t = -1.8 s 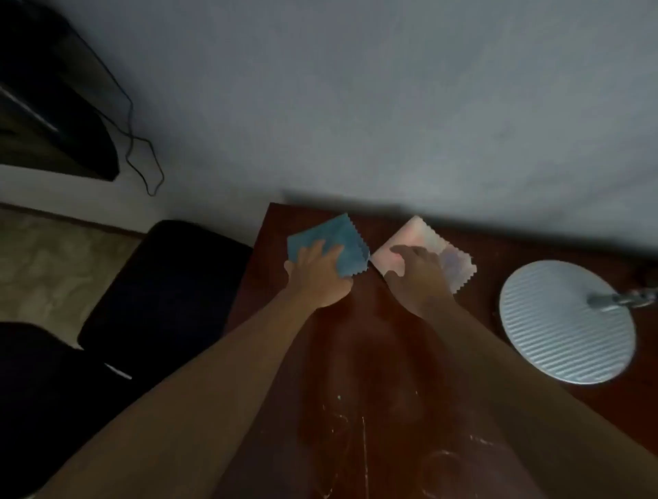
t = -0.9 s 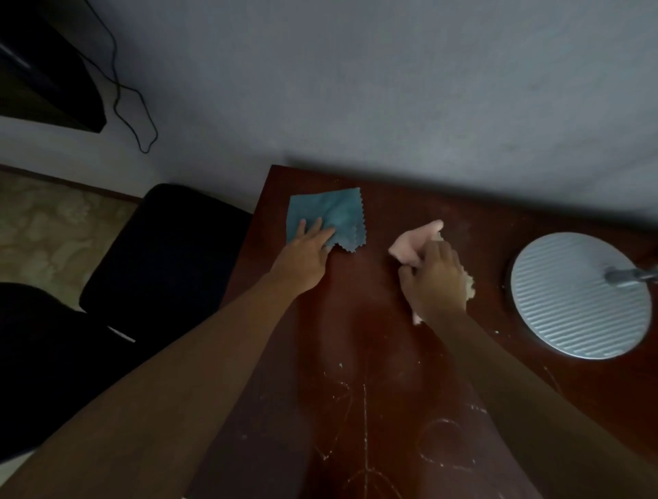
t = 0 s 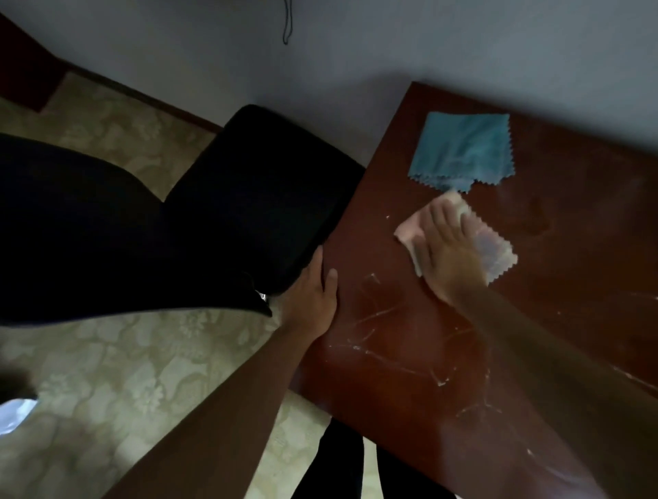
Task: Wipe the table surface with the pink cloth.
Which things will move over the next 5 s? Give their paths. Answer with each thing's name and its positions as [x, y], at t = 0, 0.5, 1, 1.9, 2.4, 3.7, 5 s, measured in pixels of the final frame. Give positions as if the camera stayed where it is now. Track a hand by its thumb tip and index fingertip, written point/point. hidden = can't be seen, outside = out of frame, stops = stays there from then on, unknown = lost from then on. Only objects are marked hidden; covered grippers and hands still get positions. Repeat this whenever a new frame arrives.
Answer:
pink cloth: [455, 239] [410, 219] [387, 255] [370, 332] [345, 382] [449, 218] [495, 295]
left hand: [334, 267]/[319, 244] [319, 275]/[315, 246] [317, 278]/[315, 251] [304, 306]/[305, 304] [308, 303]/[303, 303] [330, 257]/[323, 236] [391, 330]/[389, 302]
right hand: [419, 236]/[430, 209] [377, 215]/[383, 195] [354, 256]/[356, 231] [331, 341]/[330, 308] [307, 385]/[310, 354] [418, 205]/[427, 189] [457, 287]/[458, 260]

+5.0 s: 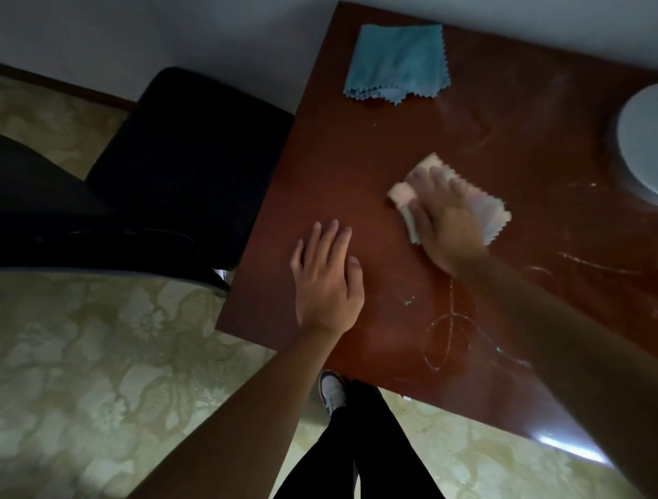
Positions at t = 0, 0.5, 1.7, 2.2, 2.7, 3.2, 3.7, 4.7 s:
pink cloth: [448, 203] [437, 247] [442, 180] [380, 135] [405, 137] [374, 133] [409, 145] [465, 257]
left hand: [350, 256]/[345, 231] [354, 258]/[346, 234] [351, 254]/[340, 228] [327, 246]/[308, 226] [319, 243]/[298, 227] [321, 245]/[298, 227] [331, 251]/[321, 231] [381, 352]/[378, 311]
right hand: [411, 201]/[408, 177] [398, 247]/[405, 220] [411, 178]/[405, 165] [347, 138]/[341, 126] [370, 134]/[370, 126] [340, 134]/[334, 120] [372, 151]/[369, 134] [423, 267]/[412, 245]

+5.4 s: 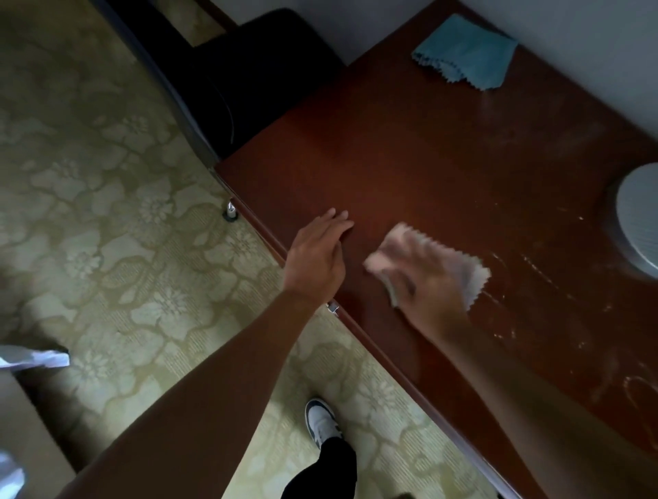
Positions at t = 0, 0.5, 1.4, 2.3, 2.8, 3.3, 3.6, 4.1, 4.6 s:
pink cloth: [428, 269] [495, 311] [541, 218] [568, 209] [562, 213] [544, 281] [486, 351] [447, 352] [458, 219]
left hand: [333, 243]/[346, 222] [422, 246]/[417, 218] [443, 238]/[442, 219] [442, 239]/[442, 222] [442, 241]/[442, 222] [437, 264]/[443, 243] [413, 286]/[424, 262] [415, 285]/[420, 262] [411, 266]/[406, 236]
right hand: [388, 264]/[385, 247] [453, 305]/[451, 281] [504, 216]/[498, 196] [533, 210]/[530, 187] [532, 205]/[525, 182] [516, 263]/[506, 245] [450, 342]/[447, 316] [410, 346]/[405, 320] [432, 208]/[434, 187]

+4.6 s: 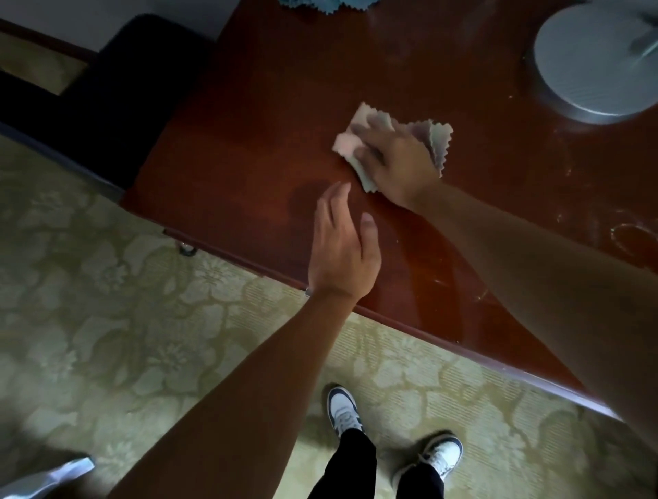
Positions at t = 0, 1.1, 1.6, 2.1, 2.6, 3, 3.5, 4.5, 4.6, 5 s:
pink cloth: [393, 146] [538, 293] [572, 291] [520, 288] [447, 300] [467, 291] [474, 286] [462, 170] [452, 145] [454, 155]
left hand: [363, 213]/[348, 186] [395, 239]/[387, 215] [390, 237]/[386, 215] [391, 239]/[385, 216] [391, 239]/[386, 215] [390, 238]/[385, 215] [391, 236]/[385, 214] [366, 224]/[351, 201] [362, 223]/[344, 200] [351, 219]/[329, 200]
right hand: [362, 147]/[355, 125] [500, 289]/[499, 255] [535, 286]/[527, 259] [486, 281]/[483, 256] [419, 304]/[404, 284] [428, 294]/[425, 268] [443, 293]/[430, 275] [438, 170]/[427, 155] [420, 149]/[412, 133] [425, 163]/[415, 146]

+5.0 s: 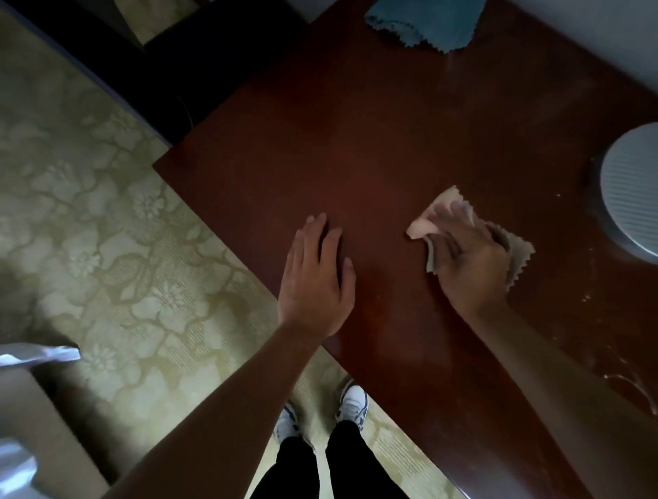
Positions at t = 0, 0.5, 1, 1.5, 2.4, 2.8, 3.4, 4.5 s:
pink cloth: [469, 237] [419, 187] [418, 229] [415, 305] [367, 193] [291, 146] [455, 198] [653, 459]
left hand: [344, 258]/[333, 231] [340, 257]/[329, 231] [329, 256]/[331, 234] [327, 260]/[329, 234] [288, 220]/[298, 205] [202, 157]/[212, 144] [360, 193]/[379, 171] [607, 394]/[610, 365]
right hand: [437, 233]/[436, 211] [389, 188]/[384, 168] [387, 229]/[377, 212] [383, 303]/[373, 284] [335, 188]/[340, 165] [261, 141]/[262, 128] [435, 181]/[444, 168] [625, 433]/[635, 406]

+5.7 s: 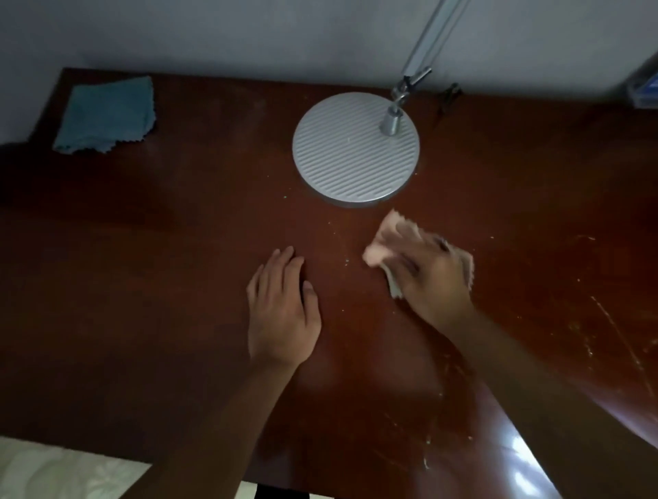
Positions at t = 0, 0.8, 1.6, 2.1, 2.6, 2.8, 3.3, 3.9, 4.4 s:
pink cloth: [418, 257] [337, 303] [312, 299] [284, 190] [406, 283] [399, 375] [430, 328] [509, 243] [463, 191]
left hand: [302, 283]/[297, 261] [267, 278]/[271, 253] [231, 269]/[238, 252] [234, 275]/[240, 257] [318, 318]/[328, 301] [319, 320]/[328, 304] [351, 317]/[352, 294] [363, 311]/[349, 291] [363, 313]/[349, 294]
right hand: [389, 256]/[382, 234] [313, 305]/[310, 276] [291, 287]/[300, 262] [257, 187]/[260, 171] [379, 281]/[386, 254] [371, 375]/[368, 344] [404, 325]/[399, 296] [482, 231]/[480, 211] [437, 186]/[434, 166]

